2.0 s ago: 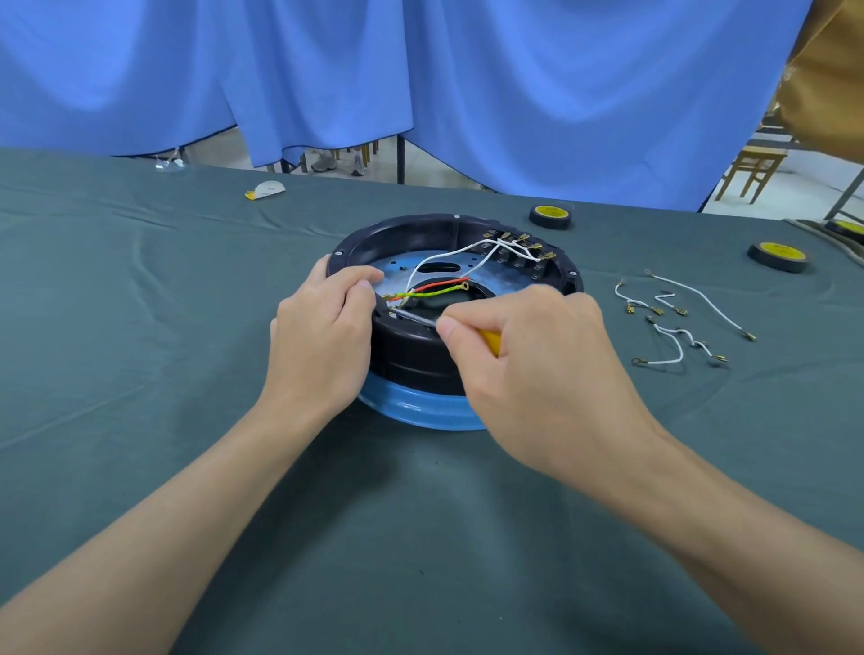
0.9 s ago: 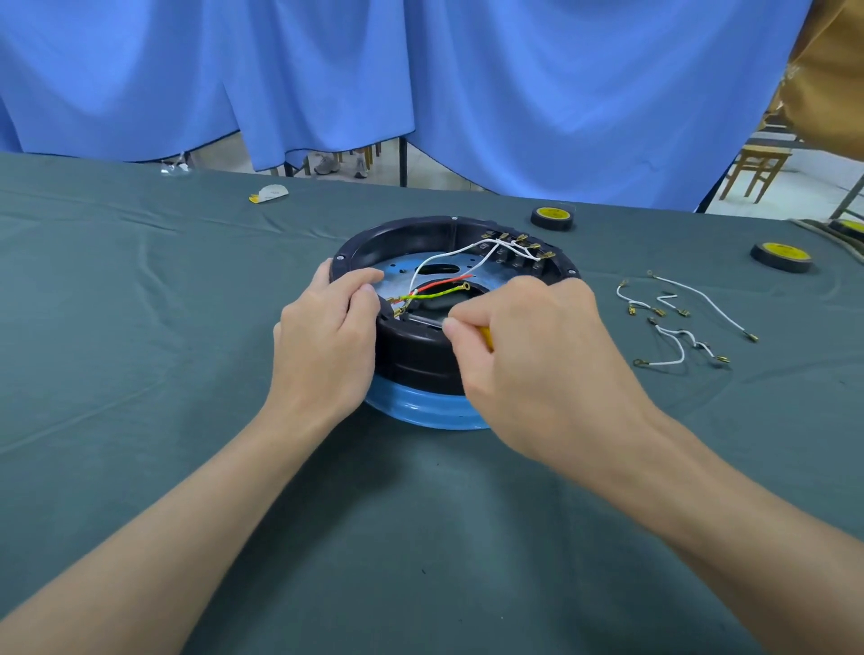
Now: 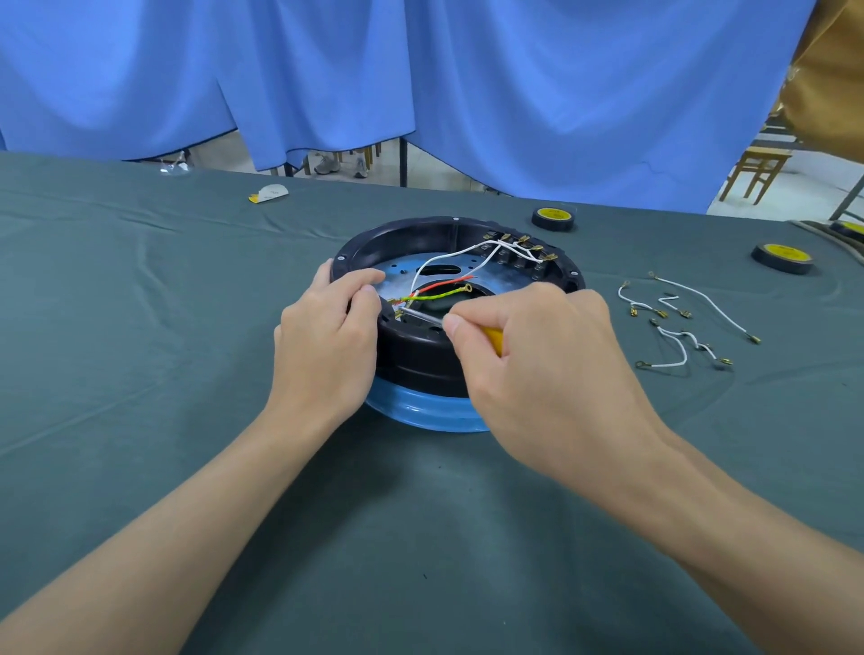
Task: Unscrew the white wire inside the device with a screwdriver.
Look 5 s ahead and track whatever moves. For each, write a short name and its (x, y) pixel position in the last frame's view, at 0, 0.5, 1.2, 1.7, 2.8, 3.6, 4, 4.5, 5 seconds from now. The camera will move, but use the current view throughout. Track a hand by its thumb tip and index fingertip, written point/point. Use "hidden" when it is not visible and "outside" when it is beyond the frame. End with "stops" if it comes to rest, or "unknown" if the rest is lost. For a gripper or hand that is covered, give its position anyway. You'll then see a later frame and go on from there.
yellow-handled screwdriver: (464, 330) (463, 328) (462, 327) (440, 328) (468, 328) (472, 326) (469, 333) stops
right hand: (449, 308)/(507, 363) (444, 306)/(482, 359) (448, 305)/(505, 356) (434, 331)/(478, 362) (451, 306)/(509, 357) (457, 305)/(517, 353) (443, 313)/(493, 364) (451, 313)/(511, 364) (444, 317)/(502, 368)

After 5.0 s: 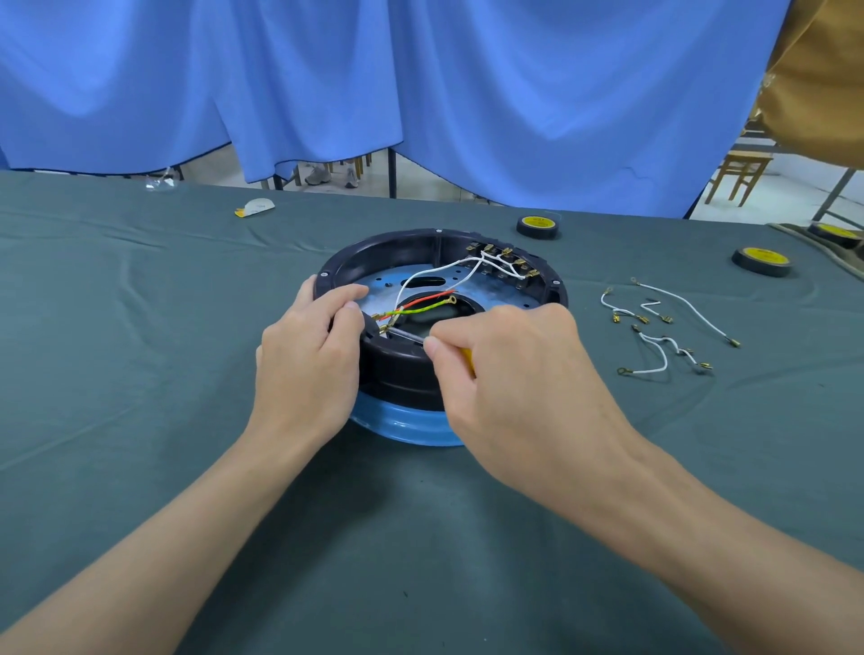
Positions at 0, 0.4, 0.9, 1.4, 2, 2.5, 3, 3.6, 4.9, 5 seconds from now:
yellow-handled screwdriver: (448, 350) (444, 345) (432, 338) (490, 293) (505, 265) (419, 322) (490, 251) (472, 282) (713, 190) (739, 244)
branched white wire: (474, 259) (474, 259) (474, 259) (474, 259) (474, 259) (474, 259) (464, 275) (456, 295) (731, 240) (762, 298)
right hand: (421, 331)/(477, 381) (421, 327)/(477, 377) (438, 362)/(470, 381) (465, 275)/(468, 310) (463, 299)/(487, 298) (397, 344)/(381, 346) (472, 280)/(468, 279) (465, 311)/(473, 305) (733, 255)/(744, 248) (763, 310)/(768, 300)

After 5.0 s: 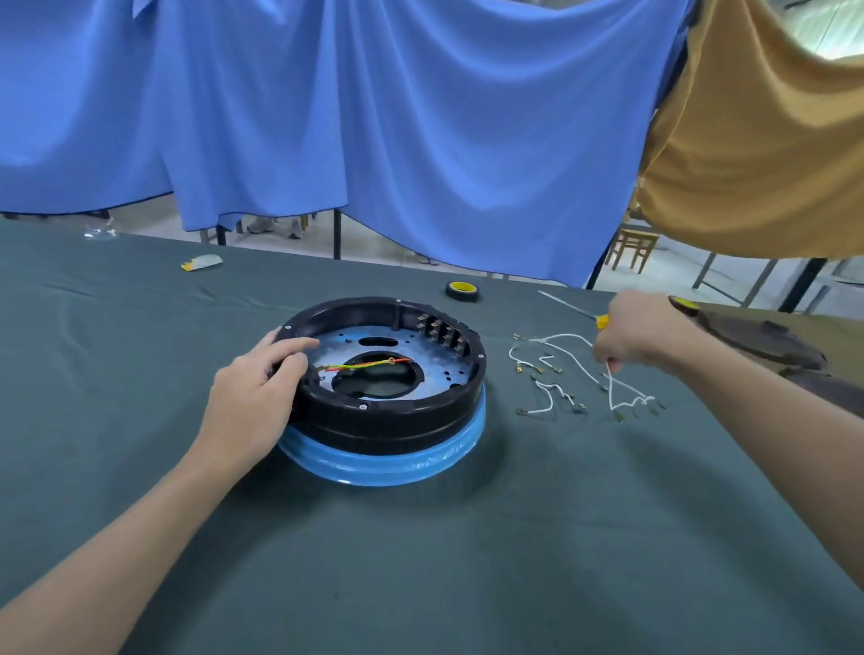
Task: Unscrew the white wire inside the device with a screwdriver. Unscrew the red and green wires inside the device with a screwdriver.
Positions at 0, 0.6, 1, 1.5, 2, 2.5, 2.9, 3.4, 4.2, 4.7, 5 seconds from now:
yellow-handled screwdriver: (595, 319) (558, 344) (487, 349) (472, 362) (483, 337) (469, 315) (484, 325) (484, 346) (494, 368) (486, 354) (487, 352)
round black and blue cooker base: (382, 388) (387, 388) (386, 390) (388, 384) (381, 389) (375, 390) (361, 395) (360, 395) (385, 413) (374, 410) (374, 411)
branched white wire: (603, 359) (614, 424) (598, 398) stops
left hand: (294, 353)/(322, 343) (297, 352)/(324, 337) (268, 337)/(287, 334) (296, 337)/(308, 320) (309, 342)/(310, 380) (375, 362)/(348, 393) (396, 388)/(338, 424) (455, 418)/(414, 397) (456, 406)/(450, 393) (457, 454)/(460, 397) (453, 452)/(460, 394)
right hand: (614, 367)/(616, 360) (554, 357)/(567, 366) (477, 374)/(500, 378) (451, 374)/(474, 390) (452, 352)/(485, 370) (441, 319)/(462, 340) (438, 347)/(435, 350) (487, 348)/(483, 353) (497, 360)/(487, 377) (492, 351)/(479, 363) (490, 347)/(482, 359)

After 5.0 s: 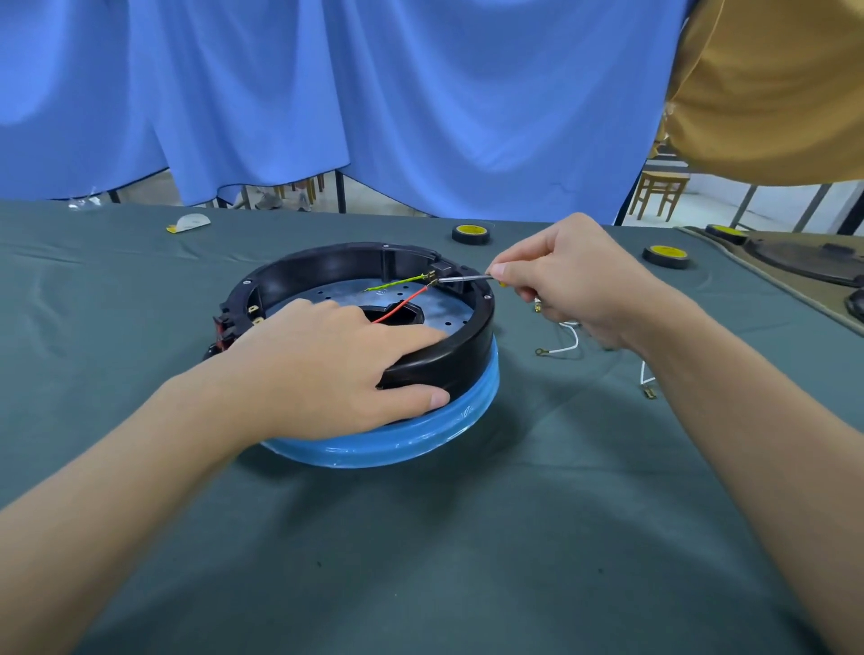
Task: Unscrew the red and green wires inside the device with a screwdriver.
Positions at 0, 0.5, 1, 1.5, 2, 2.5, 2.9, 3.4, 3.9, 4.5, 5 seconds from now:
yellow-handled screwdriver: (493, 277) (495, 274) (494, 270) (493, 273) (519, 254) (545, 215) (616, 169) (637, 157) (564, 208) (497, 268) (491, 272)
red wire: (398, 307) (398, 307) (398, 307) (398, 307) (398, 307) (433, 291) (592, 264) (572, 399) (572, 391) stops
left hand: (450, 385)/(459, 321) (417, 250)/(445, 236) (363, 263)/(449, 251) (363, 267)/(451, 245) (410, 287)/(414, 280) (416, 300)/(408, 300) (560, 268)/(548, 272) (595, 354)/(577, 342) (467, 279)/(462, 245) (387, 253)/(441, 236) (383, 257)/(445, 234)
right hand: (497, 271)/(487, 284) (498, 265)/(493, 280) (499, 265)/(490, 278) (492, 260)/(479, 280) (516, 248)/(509, 261) (544, 205)/(536, 220) (617, 153)/(606, 171) (644, 140)/(627, 158) (564, 198)/(560, 216) (490, 258)/(478, 274) (489, 258)/(482, 275)

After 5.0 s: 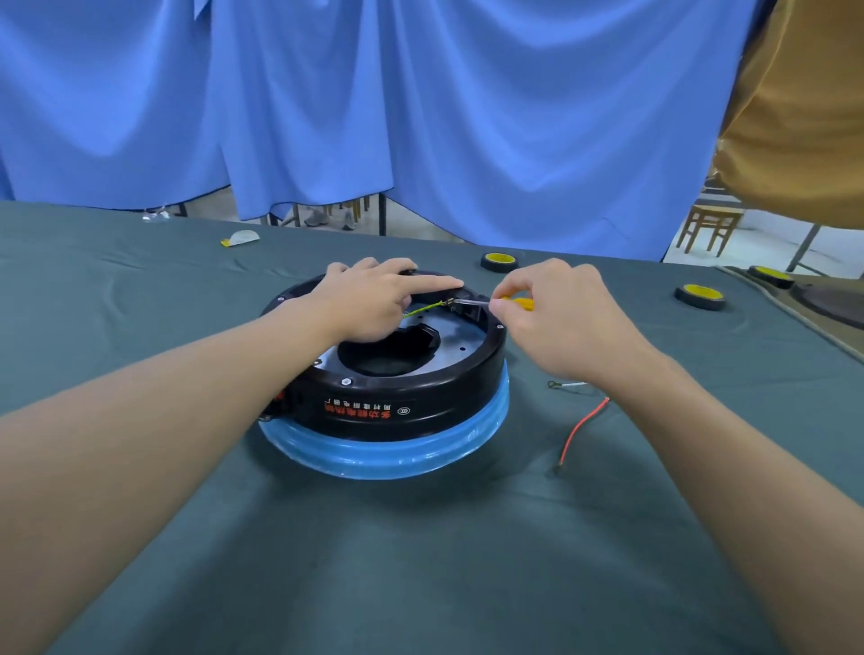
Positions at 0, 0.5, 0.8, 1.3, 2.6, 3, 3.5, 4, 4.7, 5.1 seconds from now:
left hand: (402, 283)/(461, 265) (396, 288)/(456, 271) (389, 286)/(456, 268) (378, 290)/(456, 267) (378, 294)/(458, 269) (381, 297)/(457, 268) (384, 292)/(464, 266) (386, 292)/(463, 265) (384, 292)/(461, 266) (394, 288)/(463, 268)
right hand: (498, 291)/(492, 306) (507, 301)/(500, 314) (503, 290)/(491, 309) (507, 290)/(497, 311) (510, 306)/(498, 317) (503, 302)/(484, 320) (506, 298)/(498, 318) (509, 296)/(509, 314) (514, 304)/(508, 329) (509, 310)/(500, 326)

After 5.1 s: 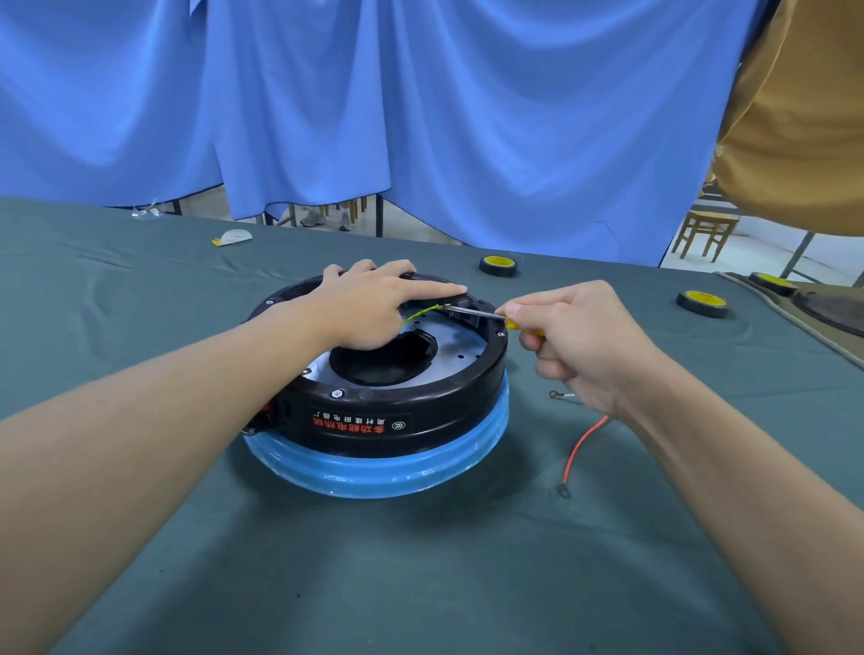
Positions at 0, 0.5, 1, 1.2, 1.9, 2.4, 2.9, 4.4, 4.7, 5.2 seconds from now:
yellow-handled screwdriver: (505, 319) (502, 318) (504, 319) (498, 318) (506, 315) (502, 316) (558, 300) (650, 243) (627, 279) (576, 291)
round black and blue cooker base: (377, 382) (379, 379) (377, 381) (375, 380) (378, 380) (376, 382) (381, 374) (381, 374) (381, 374) (351, 351)
yellow-green wire: (421, 312) (421, 312) (421, 312) (421, 312) (421, 312) (421, 312) (421, 312) (644, 476) (643, 466) (643, 466)
left hand: (394, 290)/(467, 270) (392, 289)/(467, 268) (389, 293)/(464, 269) (395, 290)/(464, 269) (415, 277)/(425, 264) (419, 280)/(425, 264) (416, 309)/(406, 305) (589, 449)/(593, 459) (599, 426)/(634, 425) (481, 365)/(427, 345)
right hand: (516, 315)/(505, 331) (517, 313)/(515, 331) (509, 312)/(493, 324) (515, 310)/(509, 334) (517, 305)/(508, 318) (504, 310)/(489, 318) (556, 291)/(535, 291) (653, 232)/(642, 255) (628, 270)/(621, 292) (581, 281)/(572, 301)

